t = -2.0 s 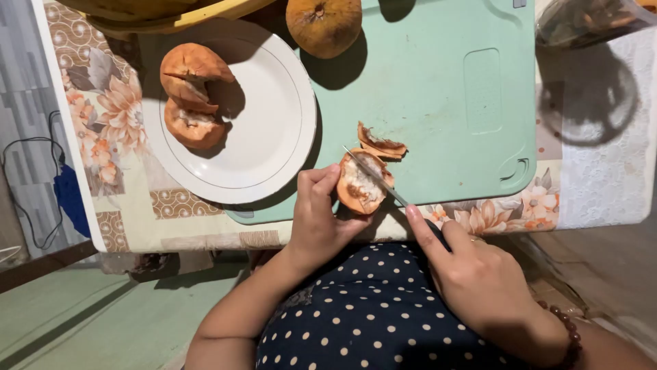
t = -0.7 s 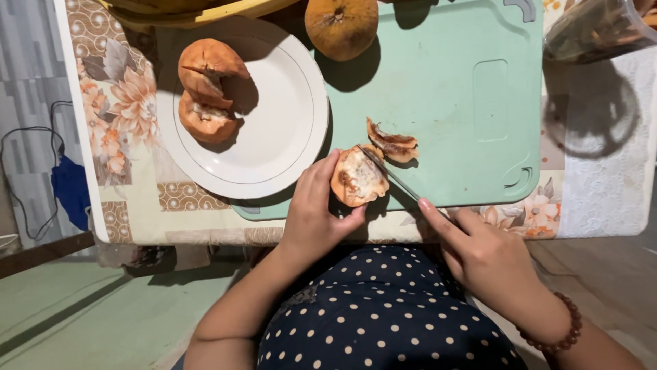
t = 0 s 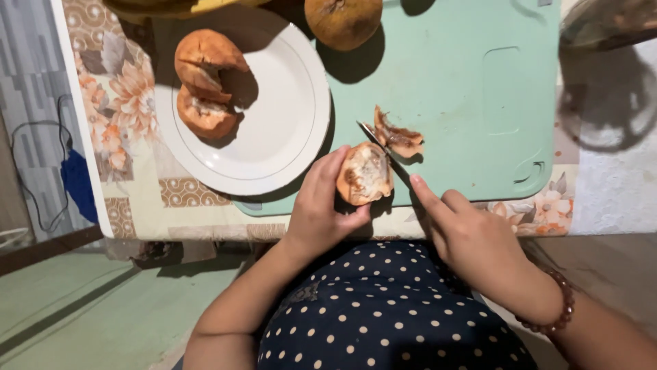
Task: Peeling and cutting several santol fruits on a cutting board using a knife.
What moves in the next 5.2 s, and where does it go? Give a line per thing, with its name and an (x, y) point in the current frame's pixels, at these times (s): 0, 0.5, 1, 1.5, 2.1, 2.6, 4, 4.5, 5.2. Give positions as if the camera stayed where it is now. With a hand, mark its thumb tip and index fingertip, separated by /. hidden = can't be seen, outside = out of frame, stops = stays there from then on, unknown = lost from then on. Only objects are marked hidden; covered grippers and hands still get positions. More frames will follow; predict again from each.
black-handled kitchen knife: (402, 173) (414, 199) (393, 177) (419, 192) (442, 185) (448, 184) (410, 191) (420, 187) (415, 177)
peeled santol piece with white pulp: (364, 175) (365, 178) (362, 178) (359, 181) (357, 177) (365, 178) (378, 183) (382, 182) (382, 180)
left hand: (366, 202)/(345, 148) (369, 207)/(342, 155) (367, 206)/(338, 157) (364, 209)/(332, 166) (345, 202)/(308, 146) (375, 214)/(316, 140) (380, 215)/(360, 177) (384, 210)/(363, 163) (383, 210)/(365, 164)
right hand: (433, 223)/(411, 176) (453, 257)/(425, 205) (437, 230)/(402, 185) (447, 245)/(435, 197) (450, 226)/(462, 177) (455, 229)/(467, 178) (457, 245)/(420, 204) (454, 232)/(422, 192) (460, 225)/(419, 185)

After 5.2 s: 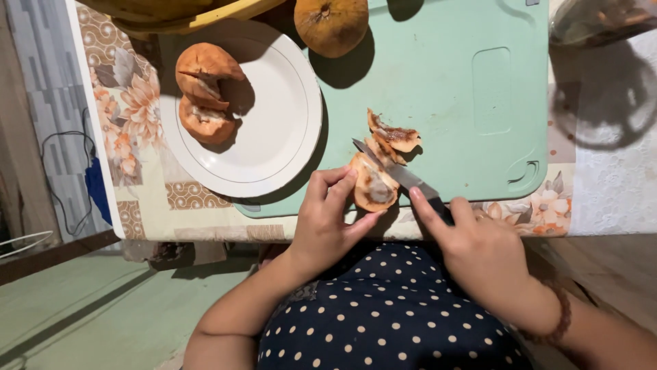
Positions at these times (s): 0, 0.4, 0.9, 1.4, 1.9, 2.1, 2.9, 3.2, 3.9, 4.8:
black-handled kitchen knife: (409, 181) (432, 199) (452, 194) (422, 218) (417, 203) (412, 186) (451, 217) (453, 158) (488, 127) (480, 95)
peeled santol piece with white pulp: (374, 184) (371, 188) (369, 187) (370, 185) (371, 184) (372, 185) (349, 173) stops
bunch of santol rind scraps: (392, 139) (406, 138) (405, 136) (405, 131) (405, 131) (405, 131) (405, 131) (405, 131) (405, 131) hidden
left hand: (377, 213)/(355, 169) (370, 221)/(348, 180) (370, 221)/(348, 184) (370, 219)/(348, 182) (373, 217)/(351, 181) (376, 216)/(350, 179) (355, 205)/(319, 164) (357, 205)/(321, 165) (356, 205)/(321, 165) (355, 200)/(322, 162)
right hand: (455, 228)/(412, 188) (458, 250)/(439, 197) (477, 249)/(470, 197) (473, 291)/(435, 234) (464, 251)/(415, 207) (457, 230)/(411, 189) (480, 245)/(464, 209) (459, 192)/(464, 142) (495, 161)/(503, 117) (387, 157)/(355, 111)

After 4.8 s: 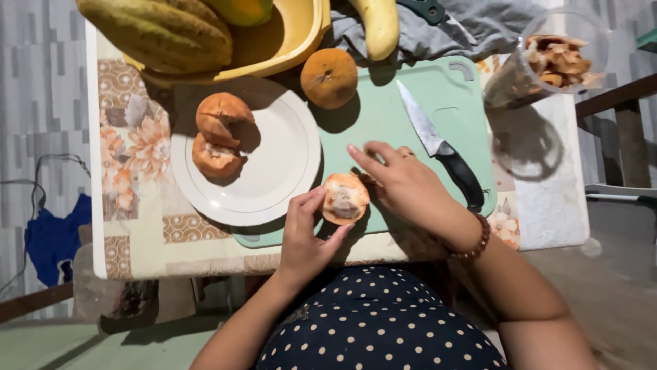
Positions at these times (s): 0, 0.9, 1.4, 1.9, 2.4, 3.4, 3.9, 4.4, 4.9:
black-handled kitchen knife: (439, 147) (439, 147) (439, 147) (439, 147) (439, 147) (439, 147) (439, 147) (441, 179) (394, 220)
peeled santol piece with white pulp: (344, 198) (346, 198) (344, 189) (340, 188) (354, 177) (386, 153) (375, 199) (353, 203) (352, 198)
bunch of santol rind scraps: hidden (401, 168) (598, 37) (572, 26) (572, 35) hidden hidden hidden hidden
left hand: (348, 226)/(323, 189) (350, 226)/(325, 189) (345, 215)/(322, 178) (343, 214)/(318, 177) (366, 203)/(333, 165) (337, 168)/(340, 148) (374, 229)/(376, 169) (357, 227)/(336, 177) (355, 222)/(332, 174)
right hand: (377, 186)/(352, 147) (402, 183)/(395, 153) (604, 40)/outside (570, 59)/(584, 12) (433, 203)/(441, 151) (413, 179)/(416, 130) (419, 185)/(409, 150) (452, 214)/(456, 179) (428, 267)/(407, 230)

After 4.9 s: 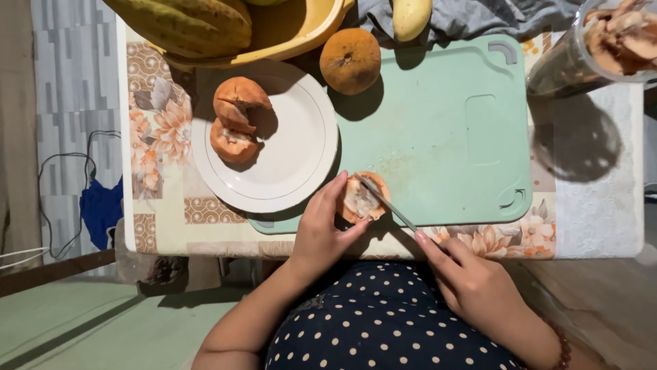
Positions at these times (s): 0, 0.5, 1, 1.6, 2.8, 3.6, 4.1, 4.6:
black-handled kitchen knife: (407, 222) (406, 213) (406, 213) (399, 203) (409, 195) (427, 236) (443, 213) (438, 236)
peeled santol piece with white pulp: (363, 197) (365, 196) (365, 196) (368, 201) (363, 205) (343, 201) (351, 204) (359, 207)
thin curved santol rind slice: hidden hidden hidden (378, 177) (390, 162) stops
left hand: (366, 221)/(344, 173) (369, 220)/(345, 174) (369, 221)/(346, 175) (374, 221)/(350, 179) (363, 227)/(346, 182) (346, 222)/(322, 179) (354, 227)/(334, 180) (356, 230)/(347, 174)
right hand: (439, 272)/(419, 233) (443, 262)/(414, 222) (455, 267)/(412, 222) (435, 250)/(397, 213) (431, 237)/(415, 195) (463, 280)/(440, 250) (460, 264)/(439, 229) (467, 273)/(433, 247)

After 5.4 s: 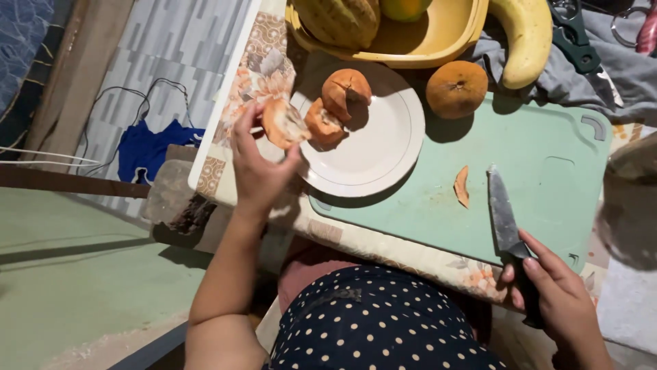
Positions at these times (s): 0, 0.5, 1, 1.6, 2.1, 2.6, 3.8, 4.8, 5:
black-handled kitchen knife: (509, 241) (494, 250) (489, 264) (557, 192) (557, 192) (557, 192) (557, 192) (555, 211) (548, 240)
peeled santol piece with white pulp: (284, 123) (303, 130) (327, 128) (313, 135) stops
whole yellow-orange santol: (457, 89) (457, 89) (457, 89) (457, 89) (457, 89) (457, 89) (455, 95) (443, 202) (443, 202)
thin curved santol rind slice: (461, 186) (461, 186) (461, 186) (461, 186) (561, 164) outside hidden hidden hidden
left hand: (298, 147)/(261, 106) (319, 150)/(273, 94) (337, 145)/(310, 108) (307, 135)/(285, 110) (305, 129)/(292, 106) (304, 125)/(290, 104) (402, 189)/(422, 173) (441, 237)/(441, 162) (439, 236)/(439, 167)
right hand: (531, 265)/(523, 234) (518, 275)/(504, 248) (518, 284)/(500, 258) (470, 210)/(492, 170) (446, 216)/(432, 187) outside (446, 123)/(449, 66) (538, 238)/(570, 204) (536, 265)/(569, 219)

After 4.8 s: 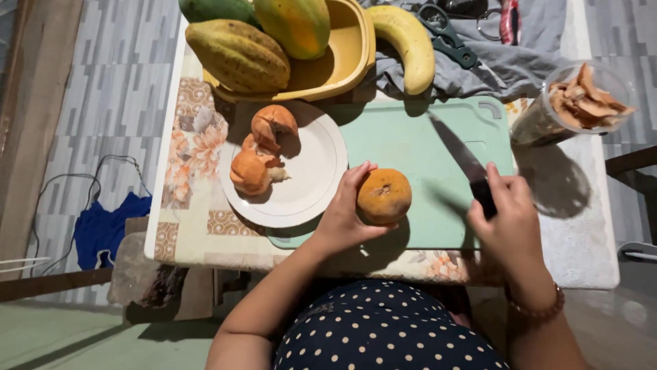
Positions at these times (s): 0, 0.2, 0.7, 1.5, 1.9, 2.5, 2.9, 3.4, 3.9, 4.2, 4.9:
black-handled kitchen knife: (476, 177) (471, 203) (471, 191) (434, 231) (415, 220) (418, 217) (448, 219) (428, 249) (418, 221) (422, 219) (419, 227)
whole yellow-orange santol: (384, 196) (385, 196) (386, 197) (385, 203) (386, 192) (390, 189) (398, 208) (397, 211) (401, 207) (396, 210) (394, 211)
left hand: (392, 227)/(369, 162) (390, 227)/(370, 167) (387, 231)/(378, 169) (388, 235)/(368, 181) (393, 230)/(378, 178) (395, 224)/(383, 170) (400, 243)/(386, 185) (401, 246)/(383, 191) (408, 244)/(387, 189) (401, 243)/(381, 189) (399, 242)/(379, 187)
right hand: (474, 205)/(487, 168) (473, 227)/(482, 180) (464, 213)/(482, 170) (432, 262)/(445, 212) (435, 269)/(421, 226) (441, 268)/(423, 223) (461, 266)/(462, 222) (456, 303)/(434, 251) (448, 272)/(425, 221) (457, 269)/(430, 218) (436, 265)/(425, 222)

